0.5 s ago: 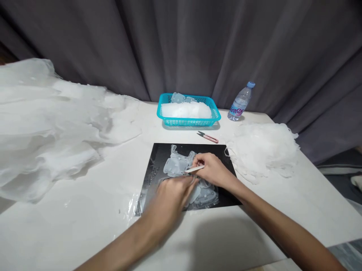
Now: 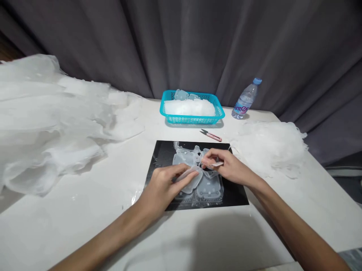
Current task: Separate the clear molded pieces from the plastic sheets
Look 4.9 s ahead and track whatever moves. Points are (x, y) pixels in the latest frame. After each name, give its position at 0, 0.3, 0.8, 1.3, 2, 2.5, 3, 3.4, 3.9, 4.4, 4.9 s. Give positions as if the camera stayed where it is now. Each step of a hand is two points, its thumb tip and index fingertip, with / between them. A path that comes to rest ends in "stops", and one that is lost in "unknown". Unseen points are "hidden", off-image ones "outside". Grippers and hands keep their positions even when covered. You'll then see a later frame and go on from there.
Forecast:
flat white stick tool: (216, 164) (215, 166) (210, 172) (226, 158) (222, 183) (229, 177) (230, 168) (227, 170) (214, 180) (221, 178) (224, 176)
translucent plastic sheet with cutouts: (195, 167) (196, 169) (197, 170) (193, 177) stops
clear dotted molded piece: (190, 178) (190, 176) (192, 178) (194, 170) (194, 168) (195, 168) (194, 168) (194, 169) (190, 174) (193, 172) (193, 167)
left hand: (195, 173)/(185, 183) (196, 173)/(189, 178) (197, 178)/(196, 182) (192, 164)/(189, 168) (189, 170)/(187, 167) (194, 163)/(189, 163) (194, 162)/(190, 163) (196, 163)/(192, 163) (193, 175)/(191, 174) (196, 178)/(190, 174) (190, 170)/(187, 173)
right hand: (200, 161)/(203, 165) (198, 168)/(200, 170) (199, 168)/(200, 174) (209, 151)/(208, 147) (204, 168)/(206, 165) (207, 161)/(204, 154) (205, 164)/(202, 154) (203, 164)/(200, 156) (195, 171)/(193, 168) (201, 165)/(201, 165) (203, 163)/(202, 160)

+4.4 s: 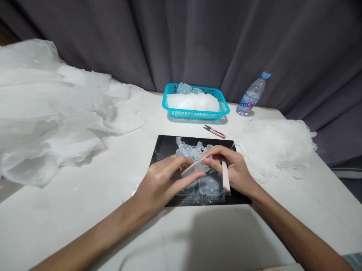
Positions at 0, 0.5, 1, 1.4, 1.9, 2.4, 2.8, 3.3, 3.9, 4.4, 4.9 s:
flat white stick tool: (225, 175) (229, 173) (225, 172) (227, 130) (220, 96) (238, 190) (238, 190) (244, 195) (240, 201) (243, 200) (234, 202)
translucent plastic sheet with cutouts: (197, 174) (197, 174) (197, 174) (197, 174) (195, 167) (192, 159) (193, 156) stops
clear dotted molded piece: (196, 168) (197, 163) (194, 167) (202, 126) hidden hidden hidden hidden hidden hidden hidden
clear dotted molded piece: (210, 185) (210, 185) (210, 185) (210, 185) (210, 185) (199, 171) (208, 167) stops
clear dotted molded piece: (185, 190) (185, 190) (185, 190) (185, 190) (185, 190) (180, 167) (183, 166) stops
left hand: (199, 174)/(193, 170) (193, 166)/(190, 168) (193, 168)/(189, 172) (202, 177)/(194, 168) (197, 176)/(196, 156) (186, 151)/(186, 145) (196, 190)/(199, 184) (202, 210)/(210, 184) (203, 215)/(210, 185) stops
right hand: (205, 161)/(205, 161) (207, 159)/(206, 156) (203, 160)/(204, 160) (210, 118)/(215, 124) (220, 89)/(220, 96) (210, 182)/(211, 184) (218, 180)/(213, 181) (218, 187)/(214, 187) (215, 186)/(210, 187) (219, 187)/(213, 189) (214, 186)/(206, 181)

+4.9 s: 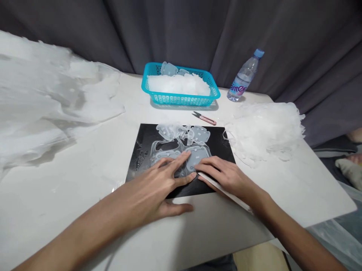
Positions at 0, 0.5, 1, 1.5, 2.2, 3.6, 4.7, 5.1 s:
flat white stick tool: (224, 191) (228, 183) (233, 183) (210, 193) (213, 216) (237, 171) (237, 175) (216, 171)
translucent plastic sheet with cutouts: (180, 146) (180, 147) (181, 146) (183, 146) (185, 150) (189, 153) (186, 151) (187, 150)
clear dotted molded piece: (197, 157) (197, 157) (197, 157) (196, 157) (188, 157) (186, 150) (185, 156) (191, 176)
clear dotted molded piece: (167, 157) (167, 157) (167, 157) (167, 157) (169, 189) (184, 181) (184, 183) (194, 196)
left hand: (191, 208)/(198, 175) (190, 209)/(198, 175) (190, 197)/(197, 175) (188, 177)/(192, 178) (193, 159)/(186, 166) (193, 149)/(191, 163) (202, 164)/(198, 167) (210, 192)/(202, 193)
right hand: (204, 177)/(196, 172) (203, 167)/(195, 164) (208, 176)/(203, 174) (200, 173)/(196, 168) (206, 176)/(188, 172) (204, 158)/(199, 161) (205, 156)/(201, 158) (201, 157)/(203, 162)

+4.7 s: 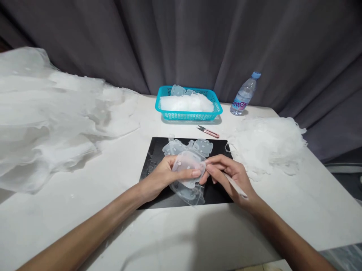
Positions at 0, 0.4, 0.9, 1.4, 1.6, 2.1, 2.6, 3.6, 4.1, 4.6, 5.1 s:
flat white stick tool: (235, 186) (218, 181) (237, 182) (236, 194) (229, 195) (235, 178) (221, 197) (217, 203) (209, 206) (231, 192) (214, 206)
clear dotted molded piece: (189, 166) (193, 184) (188, 179) (196, 174) (197, 182) (198, 194) (199, 185) (196, 172) (197, 172) (208, 171) (203, 175)
clear dotted molded piece: (188, 190) (197, 204) (191, 193) (189, 192) (187, 194) (185, 196) stops
left hand: (204, 174)/(201, 177) (210, 200)/(203, 201) (199, 178)/(197, 184) (199, 181)/(197, 182) (204, 187)/(199, 190) (207, 196)/(205, 184) (202, 186)/(205, 162) (195, 181)/(197, 167) (196, 183)/(197, 171) (199, 175)/(198, 177) (195, 176)/(194, 184)
right hand: (207, 167)/(203, 169) (204, 168)/(206, 173) (207, 176)/(200, 177) (205, 180)/(207, 181) (206, 175)/(209, 178) (211, 167)/(208, 169) (203, 181)/(208, 177) (210, 183)/(199, 181) (202, 184)/(196, 178) (213, 171)/(210, 172) (203, 178)/(200, 178)

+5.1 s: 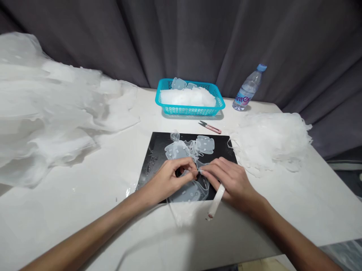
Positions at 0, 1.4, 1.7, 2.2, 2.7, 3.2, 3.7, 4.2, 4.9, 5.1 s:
flat white stick tool: (216, 202) (231, 194) (231, 195) (222, 197) (223, 197) (214, 89) (200, 180) (228, 173) (206, 186) (206, 185)
translucent plastic sheet with cutouts: (192, 158) (194, 156) (194, 156) (194, 156) (194, 156) (188, 165) (185, 157) (187, 160) (183, 152) (184, 153)
clear dotted molded piece: (205, 170) (199, 173) (201, 173) (198, 174) (196, 171) (205, 92) hidden hidden hidden hidden
clear dotted molded piece: (187, 193) (190, 195) (190, 195) (190, 195) (190, 195) (176, 190) (177, 180) (171, 168) (170, 166) (170, 166)
left hand: (196, 172)/(195, 179) (200, 173)/(207, 173) (198, 172)/(205, 173) (195, 170)/(198, 172) (191, 175)/(189, 167) (177, 186)/(179, 174) (175, 159)/(181, 151) (164, 174)/(169, 168) (167, 214)/(180, 182) (167, 214)/(180, 184)
right hand: (205, 174)/(202, 173) (209, 169)/(209, 166) (209, 170)/(209, 168) (206, 173)/(204, 171) (208, 170)/(207, 168) (211, 82)/(211, 86) (189, 172)/(188, 171) (211, 154)/(200, 155) (183, 182)/(177, 183) (182, 183)/(178, 183)

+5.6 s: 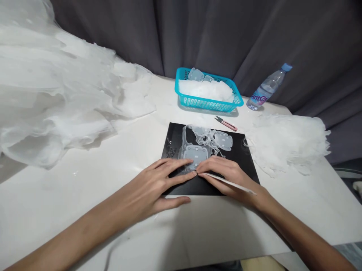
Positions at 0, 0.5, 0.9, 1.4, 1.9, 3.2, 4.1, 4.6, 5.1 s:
flat white stick tool: (228, 183) (227, 190) (243, 133) (231, 181) (264, 173) (222, 147) (219, 148) (207, 143) (217, 149)
translucent plastic sheet with cutouts: (204, 145) (204, 143) (206, 144) (209, 147) (211, 145) (209, 157) (210, 155) (206, 154) (209, 151)
clear dotted molded piece: (195, 157) (195, 156) (206, 129) (199, 158) (197, 149) (196, 161) (192, 158) (202, 165) (189, 151)
left hand: (188, 200)/(201, 174) (187, 200)/(199, 173) (193, 204)/(201, 177) (193, 149)/(186, 169) (196, 147)/(183, 151) (200, 156)/(201, 157) (197, 151)/(193, 153) (195, 164)/(195, 171) (189, 141)/(182, 145)
right hand: (205, 176)/(198, 176) (206, 177)/(196, 177) (218, 136)/(211, 137) (205, 175)/(199, 175) (241, 145)/(223, 154) (201, 146)/(203, 152) (202, 144)/(205, 151) (211, 135)/(210, 141) (204, 145)/(201, 140)

